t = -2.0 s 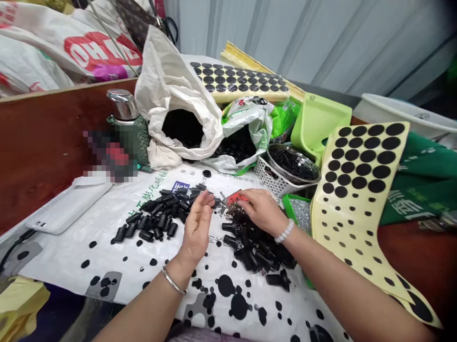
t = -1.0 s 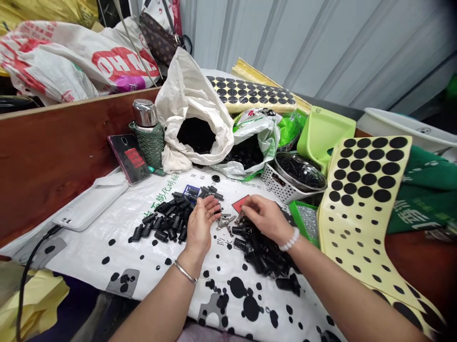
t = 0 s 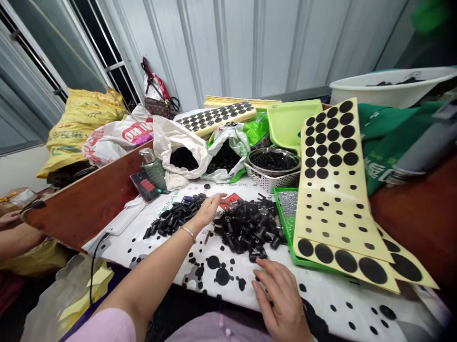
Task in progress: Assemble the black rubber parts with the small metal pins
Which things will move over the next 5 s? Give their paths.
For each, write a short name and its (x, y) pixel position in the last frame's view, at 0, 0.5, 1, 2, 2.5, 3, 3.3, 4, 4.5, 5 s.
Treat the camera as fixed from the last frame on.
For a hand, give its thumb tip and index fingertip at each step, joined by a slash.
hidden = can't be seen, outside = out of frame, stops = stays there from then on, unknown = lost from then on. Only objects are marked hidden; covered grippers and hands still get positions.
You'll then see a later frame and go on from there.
round black rubber cap: (207, 186) (207, 186) (207, 186) (207, 186) (207, 186) (211, 184) (213, 217) (214, 234) (213, 238) (214, 242)
small flat metal pin: hidden hidden hidden hidden hidden (228, 226) (223, 217) (210, 227) (210, 231) (204, 237)
left hand: (221, 195)/(228, 198) (235, 194)/(237, 202) (195, 211)/(201, 214) (181, 253)/(186, 253) (201, 189)/(202, 187) (211, 182)/(213, 181) (205, 209)/(214, 207) (205, 233)/(212, 220) (208, 242)/(212, 226) (208, 249)/(209, 227)
right hand: (259, 285)/(254, 274) (260, 285)/(254, 275) (260, 285)/(254, 275) (204, 215)/(207, 219) (216, 219)/(216, 219) (234, 220)/(235, 224) (231, 219)/(231, 218) (215, 231)/(210, 228) (214, 232)/(211, 239) (213, 234)/(215, 242)

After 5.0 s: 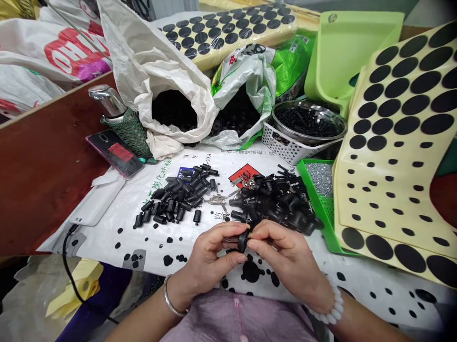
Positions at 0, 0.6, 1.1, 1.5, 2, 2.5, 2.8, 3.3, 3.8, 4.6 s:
round black rubber cap: (243, 240) (240, 244) (242, 243) (247, 239) (244, 239) (235, 239) (231, 243) (232, 248) stops
black rubber cylindrical sleeve: (197, 217) (197, 217) (197, 217) (197, 216) (204, 223) (217, 235) (220, 241) (225, 248) stops
left hand: (244, 260)/(244, 231) (243, 261)/(240, 235) (237, 264)/(237, 233) (197, 224)/(196, 213) (204, 226)/(203, 217) (215, 238)/(221, 229) (215, 243)/(225, 231) (222, 252)/(230, 240) (229, 252)/(230, 255) (225, 253)/(229, 247)
right hand: (250, 239)/(253, 249) (250, 245)/(245, 246) (250, 246)/(247, 246) (255, 243)/(252, 242) (254, 244)/(250, 241) (245, 245)/(241, 242) (240, 249)/(230, 248) (239, 247)/(232, 248) (238, 245)/(226, 239) (233, 257)/(219, 236)

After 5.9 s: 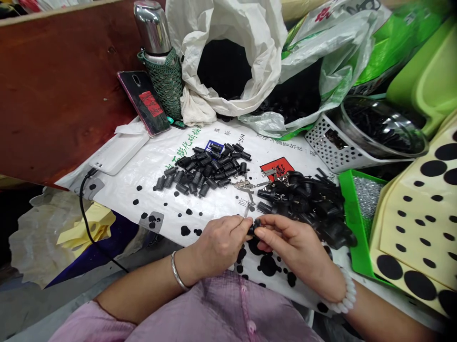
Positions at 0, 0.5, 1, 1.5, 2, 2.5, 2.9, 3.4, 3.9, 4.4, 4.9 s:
round black rubber cap: (255, 226) (257, 226) (258, 234) (260, 236) (257, 235) (252, 228) (256, 225) (260, 238) (253, 241) (251, 223) (254, 222)
black rubber cylindrical sleeve: (250, 231) (252, 230) (246, 231) (249, 235) (248, 233) hidden hidden hidden hidden (261, 231) (265, 232)
left hand: (250, 235)/(255, 222) (247, 231)/(256, 219) (252, 239)/(257, 226) (254, 245)/(262, 231) (249, 240)/(257, 226) (250, 233)/(259, 220) (255, 236)/(264, 221) (252, 250)/(259, 208) (249, 240)/(267, 231) (248, 221)/(255, 216) (247, 233)/(262, 212)
right hand: (257, 230)/(255, 229) (255, 221)/(257, 237) (270, 242)/(261, 212) (262, 255)/(259, 226) (262, 245)/(250, 224) (275, 231)/(266, 205) (260, 238)/(256, 222) (266, 250)/(255, 244) (261, 250)/(248, 241) (256, 236)/(251, 225) (262, 238)/(258, 223)

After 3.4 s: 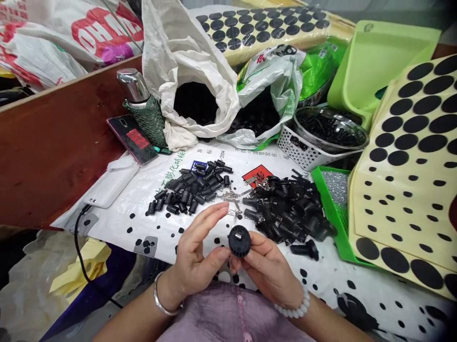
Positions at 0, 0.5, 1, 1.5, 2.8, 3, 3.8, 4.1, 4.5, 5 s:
round black rubber cap: (239, 240) (236, 245) (236, 230) (236, 228) (229, 221) (229, 222) (237, 240) (240, 244) (244, 250) (247, 259)
small flat metal pin: (238, 237) hidden hidden hidden hidden hidden (235, 237) (239, 241) (243, 249) (247, 257)
black rubber cylindrical sleeve: hidden hidden (245, 235) (247, 235) (238, 227) (239, 229) (249, 245) (253, 251) hidden hidden
left hand: (230, 251)/(231, 213) (231, 244)/(243, 233) (232, 228)/(237, 223) (231, 239)/(240, 218) (226, 226)/(228, 211) (228, 229)/(231, 212) (251, 256)/(244, 225) (251, 260)/(248, 227) (251, 266)/(253, 230) (249, 264)/(259, 236)
right hand: (244, 251)/(236, 247) (244, 252)/(233, 247) (242, 241)/(237, 232) (245, 242)/(240, 229) (239, 235)/(234, 222) (240, 233)/(233, 231) (249, 250)/(243, 235) (249, 253)/(245, 240) (253, 254)/(248, 243) (254, 258)/(250, 244)

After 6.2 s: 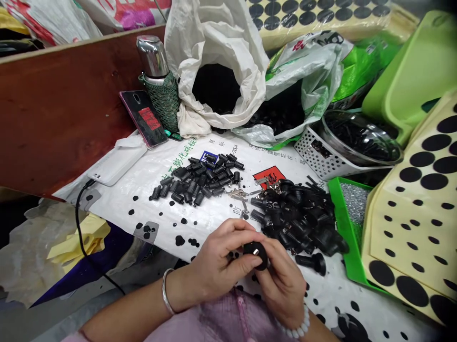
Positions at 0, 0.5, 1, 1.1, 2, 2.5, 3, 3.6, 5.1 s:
round black rubber cap: (255, 255) (230, 239) (234, 239) (234, 239) (234, 240) (243, 247) (241, 258) (237, 261) (238, 239)
small flat metal pin: (256, 252) (231, 237) hidden hidden hidden hidden hidden hidden (244, 237)
black rubber cylindrical sleeve: hidden (224, 238) (227, 243) (227, 244) (227, 239) (234, 243) (233, 254) (229, 257) (229, 240)
left hand: (257, 261)/(267, 239) (236, 243)/(240, 225) (236, 250)/(242, 222) (237, 251)/(242, 222) (241, 257)/(240, 229) (233, 247)/(239, 237) (234, 258)/(243, 247) (229, 260)/(238, 252) (230, 245)/(235, 237)
right hand: (258, 255)/(252, 242) (250, 251)/(244, 235) (240, 242)/(231, 238) (241, 244)/(232, 239) (242, 240)/(234, 239) (251, 249)/(244, 244) (252, 265)/(245, 257) (246, 271)/(237, 255) (248, 240)/(242, 240)

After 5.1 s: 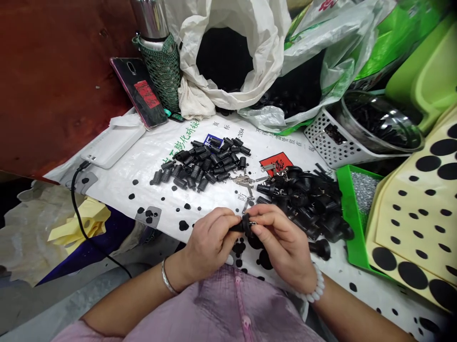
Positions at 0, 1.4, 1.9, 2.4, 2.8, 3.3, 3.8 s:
round black rubber cap: (246, 225) (260, 223) (255, 242) (253, 240) (250, 221) (236, 208) (233, 203)
small flat metal pin: (252, 223) (264, 222) (256, 243) (253, 238) hidden hidden hidden
black rubber cylindrical sleeve: (236, 226) (248, 223) hidden hidden hidden (245, 216) (242, 212)
left hand: (237, 231)/(243, 223) (248, 229)/(243, 221) (264, 276)/(278, 227) (264, 269)/(257, 214) (251, 244)/(268, 224) (230, 214)/(239, 199) (227, 211)/(234, 195)
right hand: (256, 226)/(250, 226) (252, 231)/(247, 219) (254, 245)/(248, 238) (252, 245)/(250, 236) (256, 234)/(254, 226) (244, 222)/(244, 214) (240, 216)/(236, 210)

